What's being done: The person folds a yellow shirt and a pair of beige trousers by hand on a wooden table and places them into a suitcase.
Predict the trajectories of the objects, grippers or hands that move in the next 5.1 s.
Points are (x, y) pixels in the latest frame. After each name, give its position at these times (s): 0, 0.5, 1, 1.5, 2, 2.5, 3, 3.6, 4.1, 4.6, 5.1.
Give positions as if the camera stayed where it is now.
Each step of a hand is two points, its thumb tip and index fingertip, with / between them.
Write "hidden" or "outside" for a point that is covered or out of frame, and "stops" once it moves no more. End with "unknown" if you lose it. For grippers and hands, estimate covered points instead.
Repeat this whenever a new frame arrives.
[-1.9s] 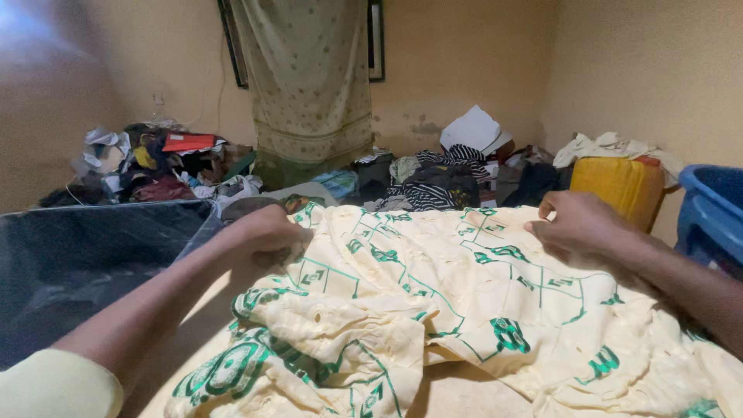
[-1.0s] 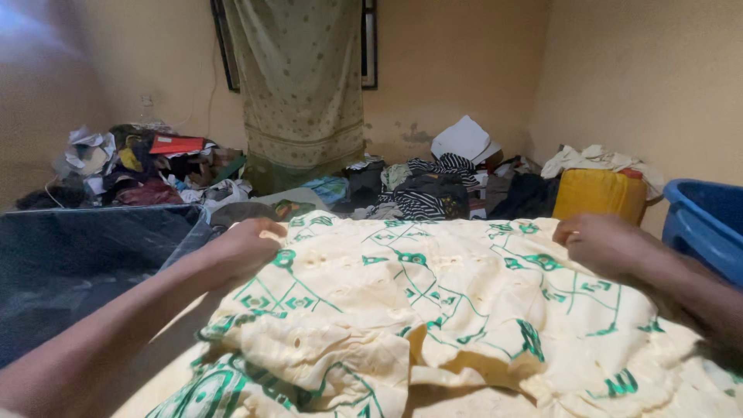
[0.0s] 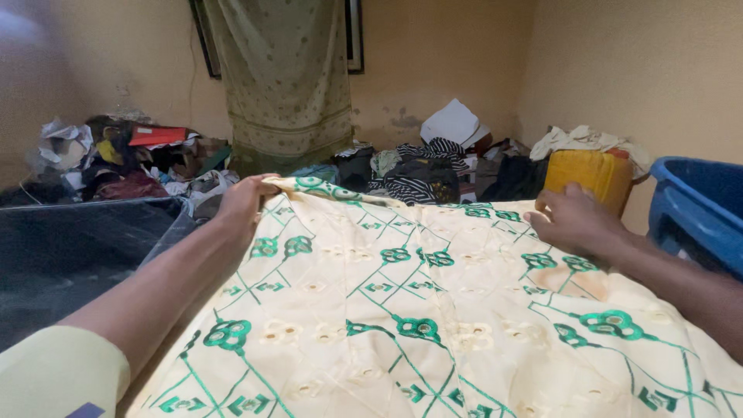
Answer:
left hand: (275, 187)/(284, 180) (279, 182)/(290, 200) (267, 191)/(257, 183) (289, 219)/(288, 207) (317, 207)/(304, 205) (296, 184)/(297, 194) (283, 214)/(289, 216) (269, 181)/(264, 177) (291, 193)/(293, 198) (330, 216)/(317, 207) (399, 249)/(401, 221)
right hand: (529, 220)/(542, 210) (528, 224)/(542, 213) (529, 221)/(545, 213) (529, 224)/(545, 213) (529, 224)/(543, 217) (563, 213)/(570, 200) (426, 227)/(425, 198) (399, 188)/(405, 186) (421, 212)/(404, 187) (421, 212)/(422, 209) (521, 99)/(523, 95)

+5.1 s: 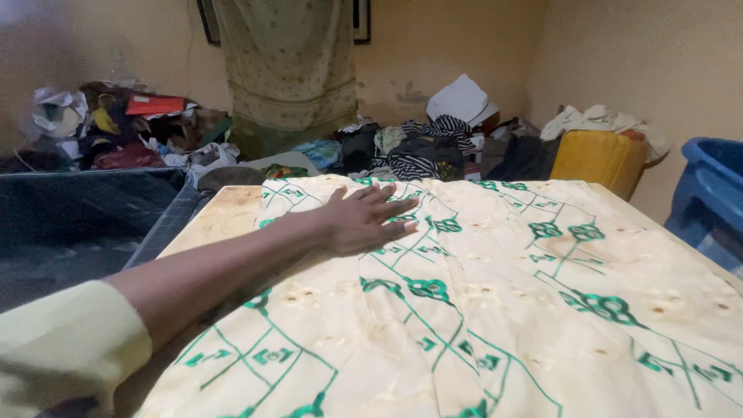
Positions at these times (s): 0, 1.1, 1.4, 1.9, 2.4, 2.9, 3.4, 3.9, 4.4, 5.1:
pale yellow shirt with green embroidery: (435, 296) (432, 296) (434, 277) (425, 272) (410, 265) (420, 250) (412, 261) (417, 260) (415, 264) (417, 267)
left hand: (415, 228)/(415, 198) (352, 232)/(344, 199) (352, 188)/(341, 176) (315, 214)/(316, 210) (201, 289)/(251, 242) (213, 261)/(241, 235) (199, 288)/(219, 263) (193, 266)/(216, 244) (180, 213)/(194, 216) (304, 187)/(284, 207)
right hand: (558, 65)/(557, 62) (531, 218)/(536, 195) (512, 190)/(517, 189) (453, 204)/(447, 187) (380, 285)/(342, 250) (338, 328)/(304, 312) (247, 359)/(222, 339) (357, 178)/(344, 189) (352, 209)/(343, 191) (333, 198)/(335, 201)

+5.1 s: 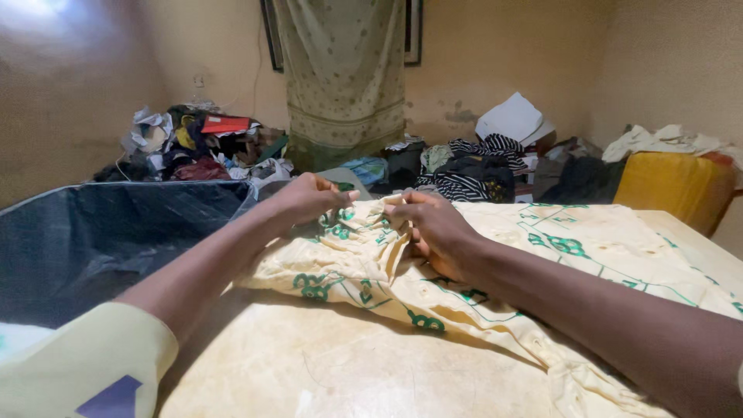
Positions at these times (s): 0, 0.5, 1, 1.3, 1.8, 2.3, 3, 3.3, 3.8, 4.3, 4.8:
pale yellow shirt with green embroidery: (464, 279) (465, 280) (487, 275) (516, 293) (515, 287) (453, 260) (448, 266) (445, 262) (442, 268) (432, 260) (424, 254)
left hand: (358, 197)/(338, 215) (314, 189)/(310, 187) (407, 217)/(408, 202) (561, 287)/(577, 257) (650, 313)/(684, 278) (547, 151)/(579, 202) (523, 213)/(543, 171) (504, 202)/(506, 185) (491, 171)/(508, 186) (679, 317)/(593, 296) (644, 266)/(643, 283)
right hand: (387, 208)/(388, 211) (407, 220)/(408, 210) (549, 245)/(541, 244) outside/(719, 308) outside (637, 229)/(619, 238) (622, 208)/(587, 215) (637, 219)/(604, 182) (628, 215)/(610, 174) (622, 238)/(625, 214) (632, 247)/(610, 219)

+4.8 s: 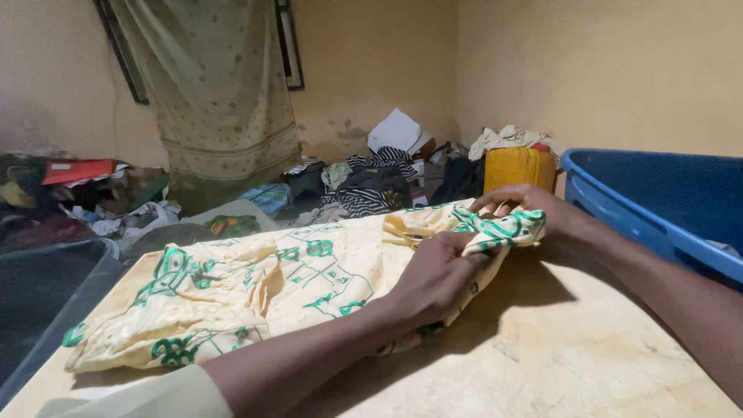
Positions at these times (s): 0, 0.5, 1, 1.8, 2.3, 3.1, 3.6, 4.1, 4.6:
pale yellow shirt with green embroidery: (319, 282) (317, 290) (352, 294) (332, 285) (314, 280) (348, 262) (332, 265) (339, 249) (339, 253)
left hand: (486, 257)/(491, 271) (333, 266)/(368, 280) (180, 269)/(205, 286) (189, 304)/(180, 236) (169, 387)/(231, 320) (184, 249)/(167, 240) (265, 319)/(272, 260) (194, 321)/(214, 281) (152, 235)/(157, 244)
right hand: (494, 237)/(475, 216) (473, 241)/(474, 243) (510, 307)/(508, 288) (418, 249)/(418, 232) (463, 254)/(443, 257) (478, 217)/(479, 211) (412, 289)/(395, 261) (466, 230)/(455, 232) (475, 220)/(476, 230)

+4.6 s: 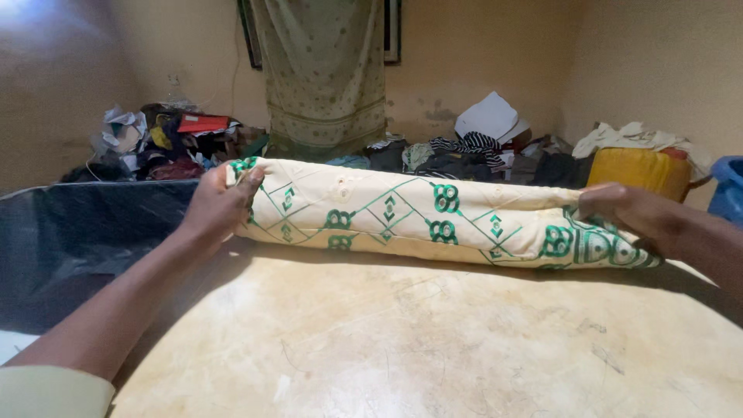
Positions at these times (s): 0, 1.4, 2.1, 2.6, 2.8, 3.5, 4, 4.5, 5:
pale yellow shirt with green embroidery: (424, 217) (424, 220) (423, 204) (423, 230) (421, 229) (432, 220) (425, 208) (392, 207) (390, 230)
left hand: (260, 172)/(261, 182) (368, 247)/(377, 213) (283, 204)/(280, 145) (296, 209)/(296, 211) (297, 208)/(301, 209) (283, 166)/(311, 173) (306, 149)/(347, 143) (343, 163)/(370, 177) (347, 194)/(379, 213)
right hand: (575, 207)/(572, 218) (418, 247)/(395, 211) (581, 204)/(564, 191) (584, 212)/(589, 194) (559, 202)/(573, 183) (372, 251)/(365, 256) (345, 214)/(369, 187) (385, 183)/(359, 196) (421, 199)/(423, 195)

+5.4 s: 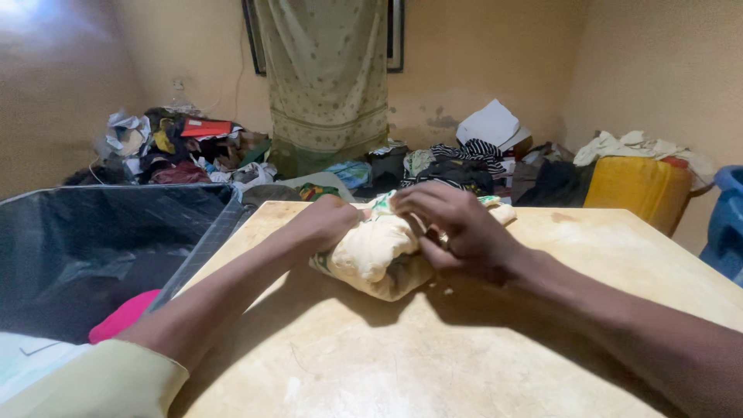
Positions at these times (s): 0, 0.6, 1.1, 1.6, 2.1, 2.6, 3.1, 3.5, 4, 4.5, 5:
pale yellow shirt with green embroidery: (389, 244) (386, 205) (380, 216) (260, 157) (65, 188) (50, 229) (82, 253) (71, 240) (62, 248) (142, 226) (142, 226)
left hand: (364, 215)/(357, 232) (348, 141)/(363, 163) (382, 188)/(389, 201) (323, 200)/(325, 227) (157, 211)/(196, 220) (52, 234)/(60, 233) (99, 260)/(100, 268) (102, 266)/(45, 239) (119, 271)/(97, 259) (242, 227)/(240, 238) (484, 210)/(475, 196)
right hand: (413, 232)/(397, 208) (409, 231)/(392, 216) (411, 209)/(432, 196) (331, 221)/(332, 192) (166, 216)/(183, 193) (178, 287)/(151, 245) (171, 302)/(161, 284) (170, 303)/(164, 285) (170, 304)/(167, 293) (226, 205)/(232, 202) (487, 217)/(480, 201)

